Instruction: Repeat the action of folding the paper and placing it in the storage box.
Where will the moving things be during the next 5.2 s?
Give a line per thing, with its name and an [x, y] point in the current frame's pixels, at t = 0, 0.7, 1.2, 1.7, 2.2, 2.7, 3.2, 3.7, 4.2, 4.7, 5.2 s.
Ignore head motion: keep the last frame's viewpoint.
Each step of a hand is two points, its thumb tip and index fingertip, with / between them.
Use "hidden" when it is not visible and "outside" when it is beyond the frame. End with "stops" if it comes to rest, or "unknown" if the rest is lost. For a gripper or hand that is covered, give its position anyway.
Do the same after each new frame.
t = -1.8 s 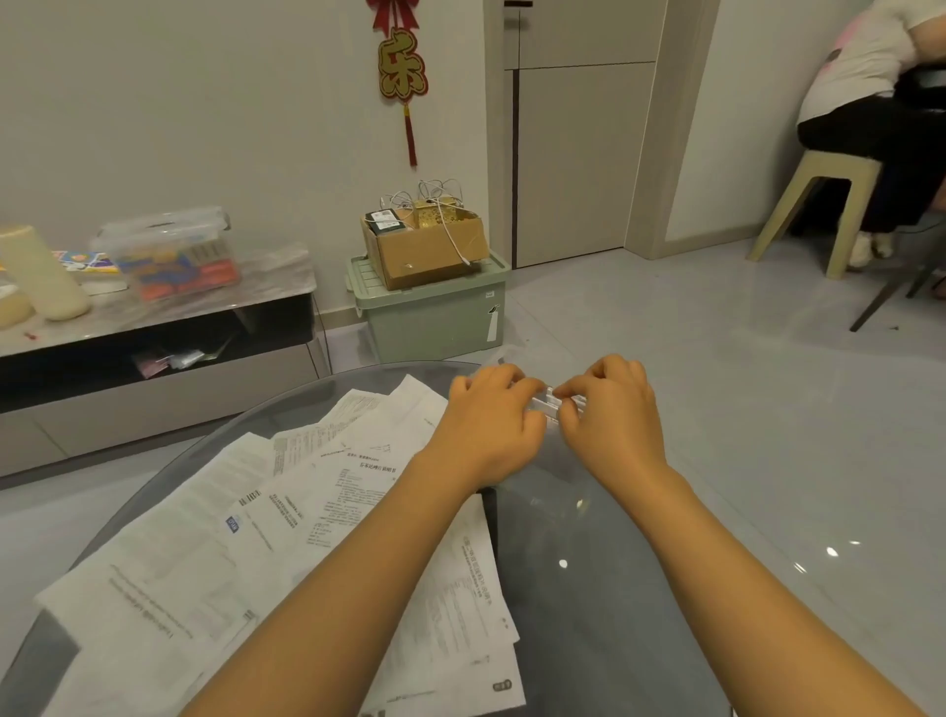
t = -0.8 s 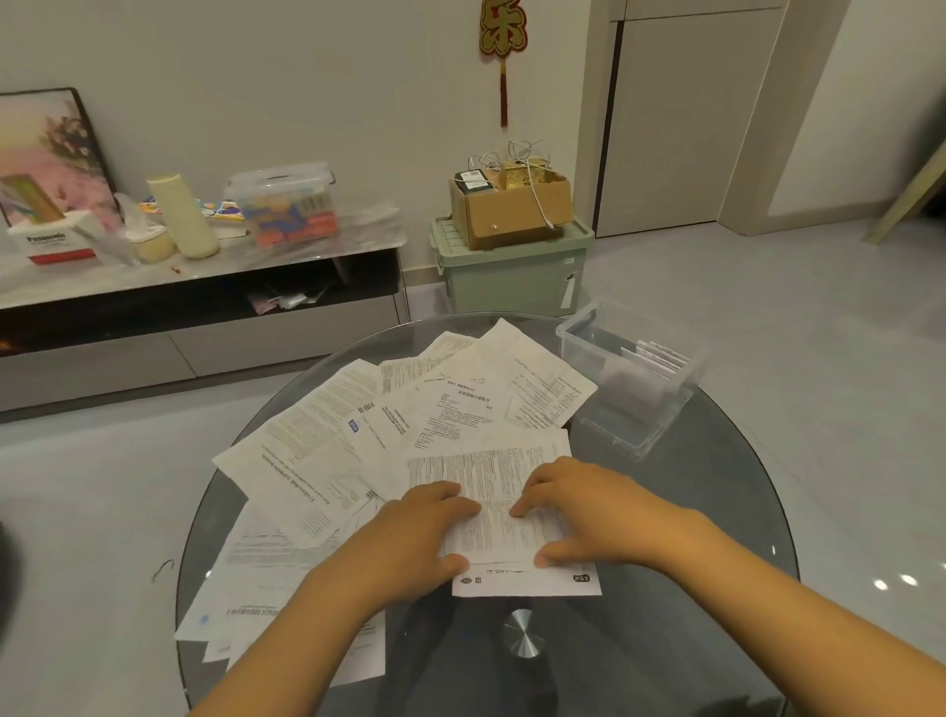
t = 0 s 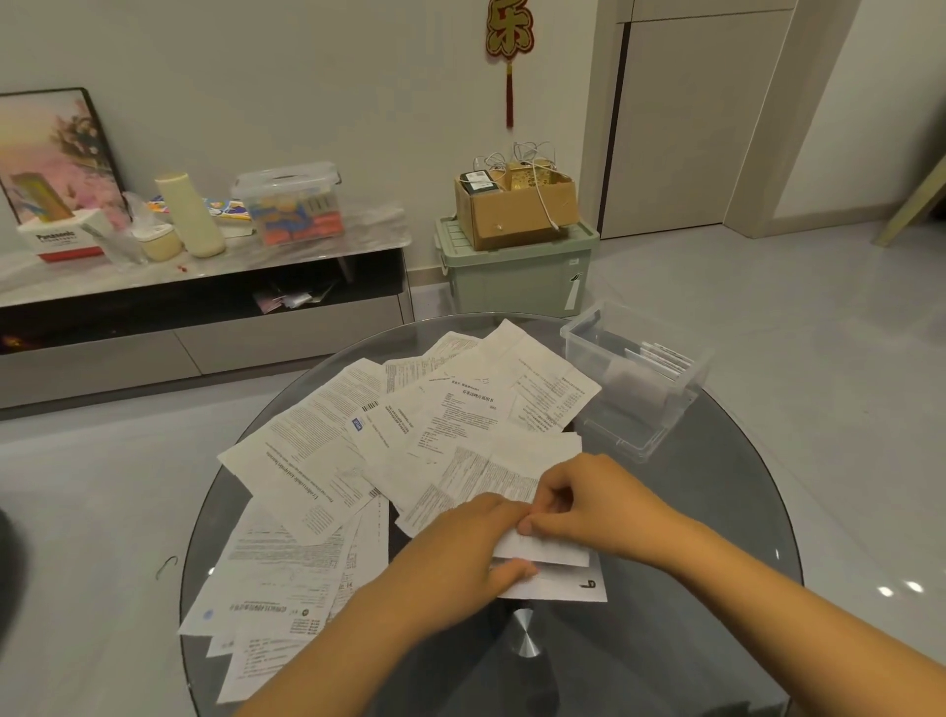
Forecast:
densely printed paper leaflet with blue logo: [500, 488] [510, 491] [489, 510] [479, 533] [476, 515] [473, 514] [488, 531] [469, 491] [457, 484] [458, 503] [466, 484]
left hand: [541, 558]/[552, 508] [504, 516]/[494, 553] [455, 504]/[442, 499] [481, 554]/[468, 499] [444, 506]/[453, 483] [447, 510]/[461, 477] [509, 591]/[491, 508] [470, 497]/[463, 514] [459, 490]/[448, 450] [430, 497]/[454, 481] [458, 473]/[464, 471]
right hand: [516, 523]/[532, 523] [546, 515]/[554, 516] [504, 492]/[494, 426] [494, 527]/[470, 496] [501, 495]/[495, 494] [501, 493]/[479, 477] [505, 510]/[491, 521] [479, 485]/[467, 469] [468, 499]/[465, 467] [443, 526]/[452, 485] [474, 463]/[468, 463]

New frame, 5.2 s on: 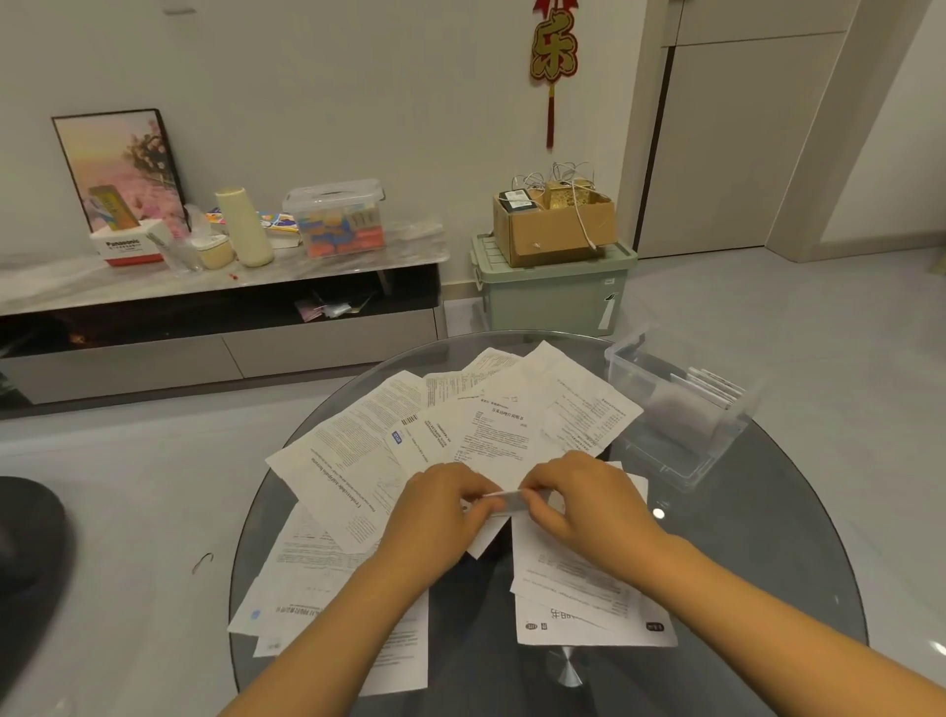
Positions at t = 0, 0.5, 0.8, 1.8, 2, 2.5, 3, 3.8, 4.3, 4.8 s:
densely printed paper leaflet with blue logo: [507, 501] [594, 428] [670, 354] [725, 350] [721, 355] [725, 382] hidden hidden hidden hidden
white paper leaflet with barcode: [573, 562] [573, 562] [573, 562] [573, 562] [573, 562] [573, 562] [573, 562] [574, 540] [566, 542] [573, 549]
left hand: [501, 490]/[506, 488] [578, 403]/[586, 404] [660, 329]/[660, 319] [726, 382]/[709, 389] [725, 382]/[716, 381] [730, 378]/[722, 379] [662, 398]/[673, 373] [561, 591]/[570, 526] [572, 602]/[576, 540] [573, 613]/[583, 549]
right hand: [519, 481]/[511, 481] [600, 409]/[599, 414] [690, 348]/[687, 355] [751, 359]/[745, 356] [749, 365]/[741, 363] [748, 370]/[738, 377] [699, 382]/[698, 367] [591, 602]/[571, 538] [591, 586]/[564, 548] [578, 589]/[570, 556]

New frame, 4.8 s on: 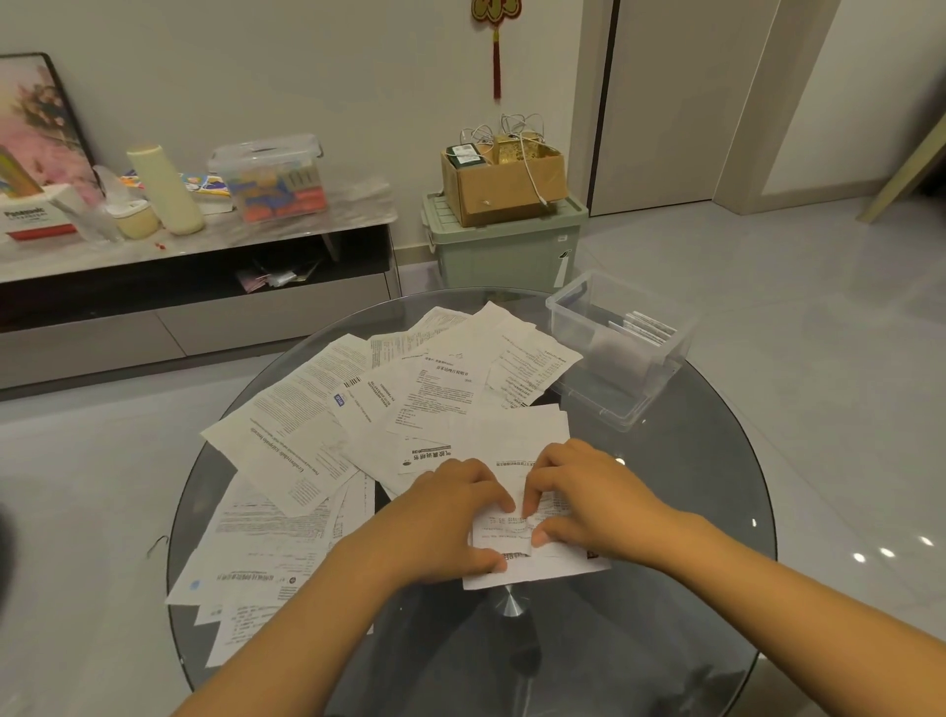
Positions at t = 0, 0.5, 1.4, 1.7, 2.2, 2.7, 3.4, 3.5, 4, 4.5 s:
white paper leaflet with barcode: [520, 495] [523, 488] [518, 498] [516, 494] [520, 496] [524, 459] [516, 474] [511, 469] [504, 477] [512, 431]
left hand: [513, 551]/[524, 492] [496, 463]/[483, 491] [515, 501]/[518, 457] [503, 473]/[504, 476] [508, 497]/[513, 482] [505, 465]/[510, 433] [512, 467]/[512, 461] [504, 463]/[508, 425] [504, 480]/[504, 429] [501, 405]/[505, 390]
right hand: [519, 529]/[511, 500] [522, 491]/[540, 498] [531, 520]/[513, 462] [525, 505]/[515, 468] [526, 517]/[516, 470] [535, 468]/[520, 432] [541, 443]/[526, 445] [533, 453]/[519, 453] [514, 491]/[509, 463] [518, 431]/[506, 416]

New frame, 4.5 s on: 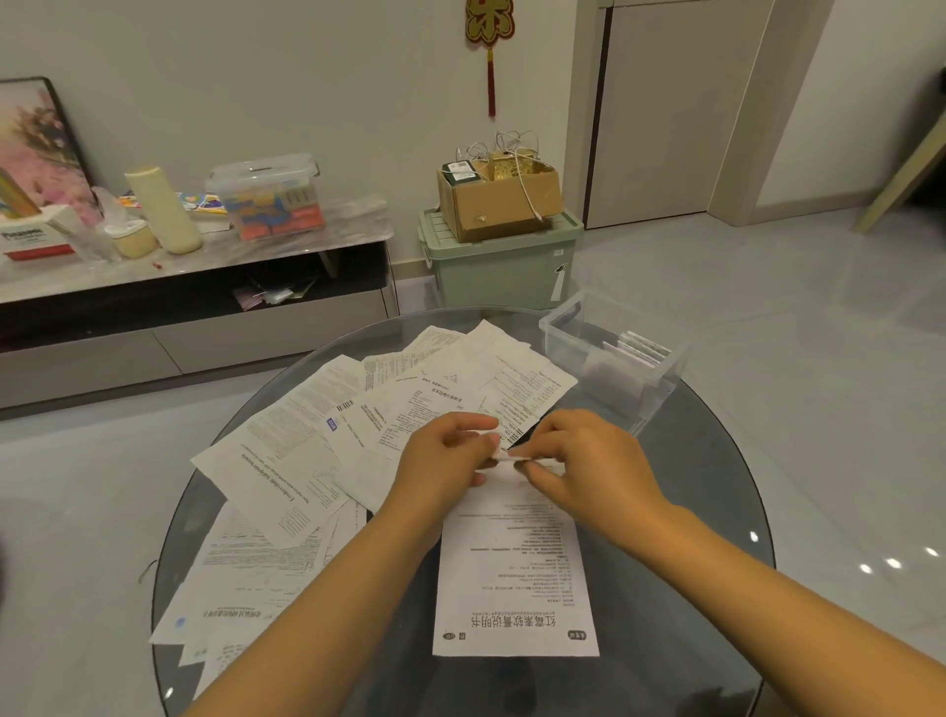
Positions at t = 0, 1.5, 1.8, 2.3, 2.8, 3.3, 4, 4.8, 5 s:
white paper leaflet with barcode: [506, 455] [654, 330] [643, 343] [636, 355] hidden hidden hidden hidden hidden
white paper leaflet with bold Chinese title: [513, 550] [513, 550] [513, 550] [513, 550] [513, 550] [510, 531] [503, 539] [501, 497] [501, 496]
left hand: [494, 429]/[499, 413] [649, 342]/[644, 348] [641, 350]/[635, 354] [621, 351]/[623, 350] [598, 378]/[608, 361] [523, 613]/[539, 551] [516, 634]/[530, 545] [475, 475]/[458, 461] [478, 511]/[455, 436]
right hand: [511, 456]/[500, 440] [675, 317]/[671, 315] [675, 321]/[657, 317] [650, 337]/[642, 341] [639, 350]/[629, 330] [564, 526]/[546, 500] [537, 616]/[513, 563] [537, 500]/[541, 476] [538, 503]/[541, 448]

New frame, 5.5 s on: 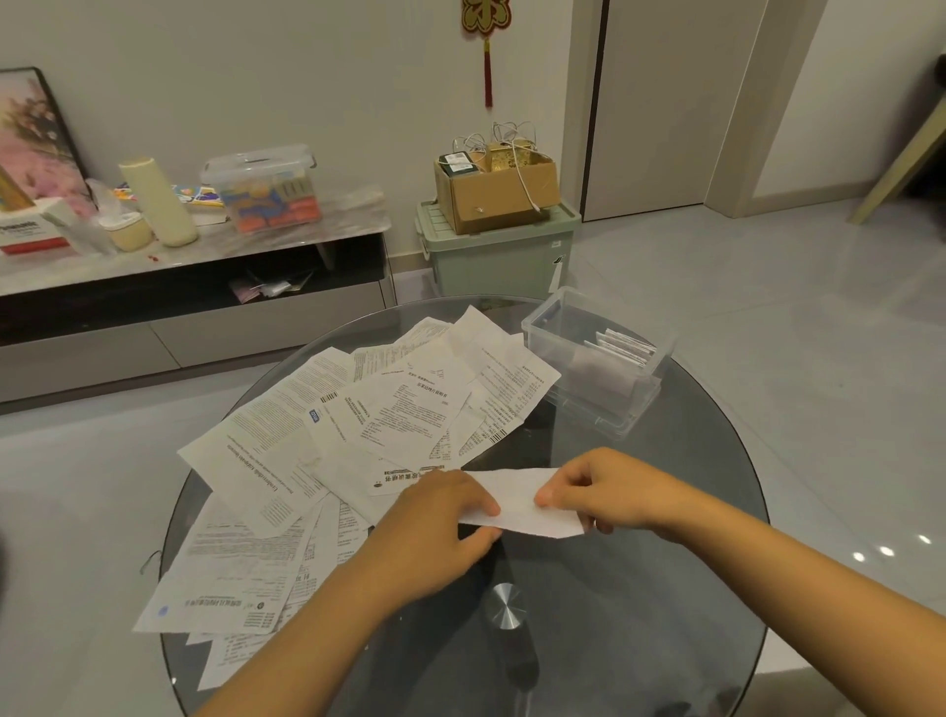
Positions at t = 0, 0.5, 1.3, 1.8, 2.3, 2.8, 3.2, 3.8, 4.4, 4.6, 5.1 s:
white paper leaflet with bold Chinese title: [517, 501] [509, 497] [510, 492] [491, 504] [493, 492] [499, 454] [558, 350] [626, 333] [635, 353] [636, 362] hidden
left hand: [500, 517]/[505, 499] [476, 487]/[467, 440] [505, 490]/[493, 508] [471, 503]/[485, 475] [490, 487]/[500, 485] [482, 430]/[488, 438] [549, 339]/[544, 305] [628, 342]/[626, 339] [634, 339]/[625, 338] [634, 341]/[635, 328] [629, 336]/[633, 329]
right hand: [535, 492]/[542, 511] [544, 491]/[571, 494] [535, 470]/[520, 453] [489, 539]/[485, 499] [514, 477]/[509, 481] [518, 427]/[519, 431] [595, 331]/[590, 331] [655, 314]/[651, 312] [659, 317]/[654, 319] [662, 324]/[657, 322] [654, 319]/[649, 322]

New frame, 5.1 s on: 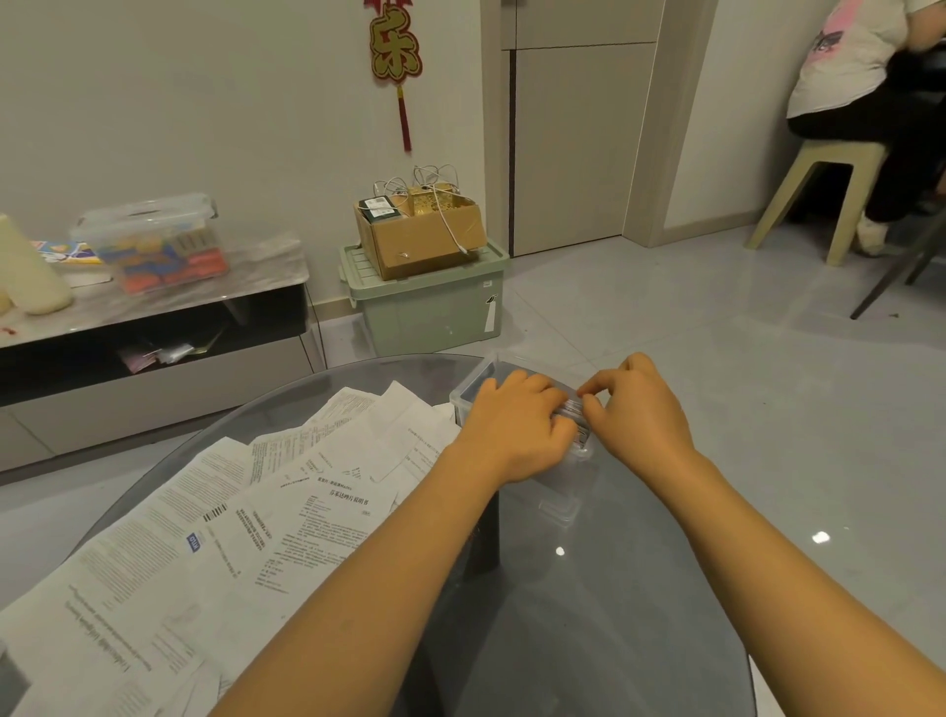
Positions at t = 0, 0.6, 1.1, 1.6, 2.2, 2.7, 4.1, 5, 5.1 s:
small white printed paper leaflet: [322, 535] [338, 518] [353, 557] [375, 627] [404, 613] [399, 671] [387, 576] [542, 369] [555, 363]
left hand: [564, 411]/[568, 394] [373, 558]/[369, 503] [359, 653]/[345, 576] [376, 650]/[374, 650] [379, 638]/[351, 540] outside/[401, 619] [369, 598]/[352, 554] [523, 373]/[524, 372] [527, 374]/[531, 363]
right hand: [588, 385]/[584, 385] [464, 512]/[446, 480] [406, 610]/[393, 553] [390, 663]/[406, 666] [439, 606]/[424, 564] [404, 635]/[403, 649] [383, 596]/[394, 564] [562, 350]/[556, 361] [576, 342]/[570, 351]

